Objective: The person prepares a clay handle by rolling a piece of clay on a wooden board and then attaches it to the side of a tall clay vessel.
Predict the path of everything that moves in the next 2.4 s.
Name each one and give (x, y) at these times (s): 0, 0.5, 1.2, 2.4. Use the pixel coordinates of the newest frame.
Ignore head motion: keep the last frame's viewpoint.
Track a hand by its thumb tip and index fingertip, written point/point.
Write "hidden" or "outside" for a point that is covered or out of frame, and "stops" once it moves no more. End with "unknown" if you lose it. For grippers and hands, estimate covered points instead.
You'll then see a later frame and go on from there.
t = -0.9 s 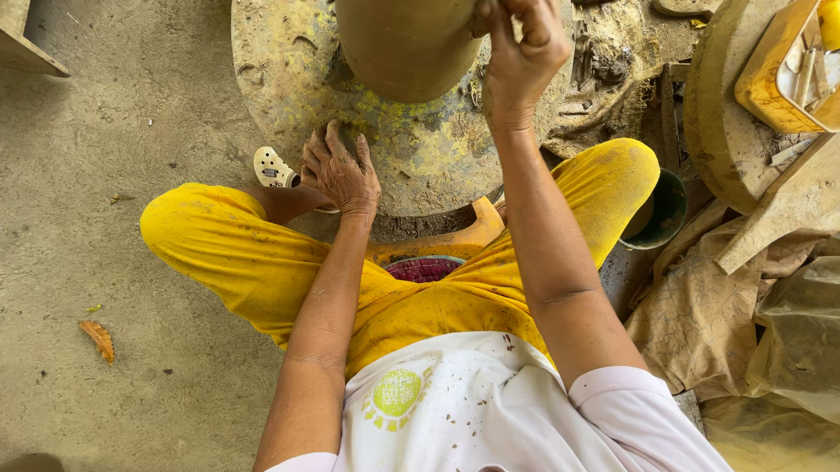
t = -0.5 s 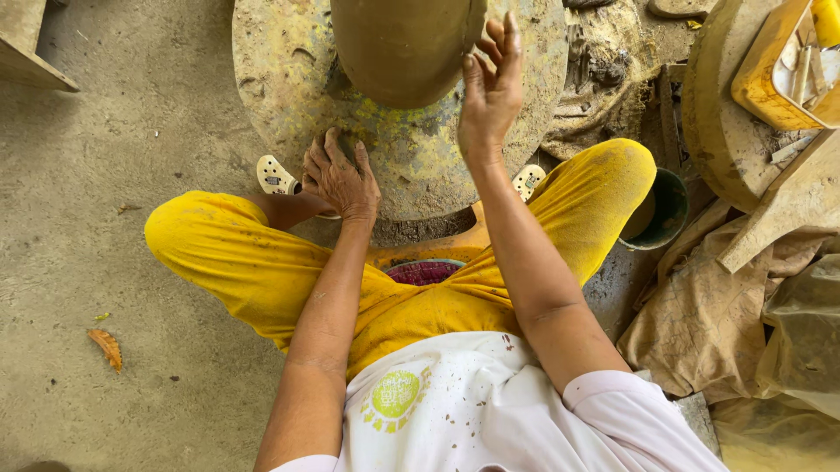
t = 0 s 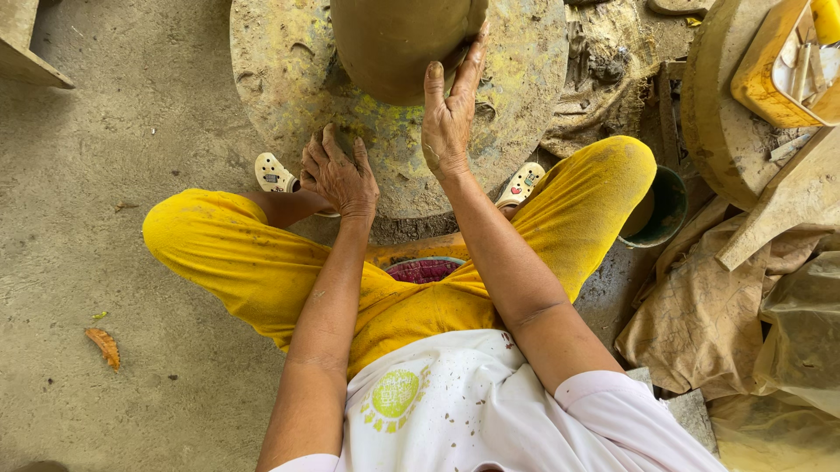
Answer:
right hand: (434, 70)/(483, 37) (441, 64)/(488, 18) (434, 28)/outside (450, 34)/outside

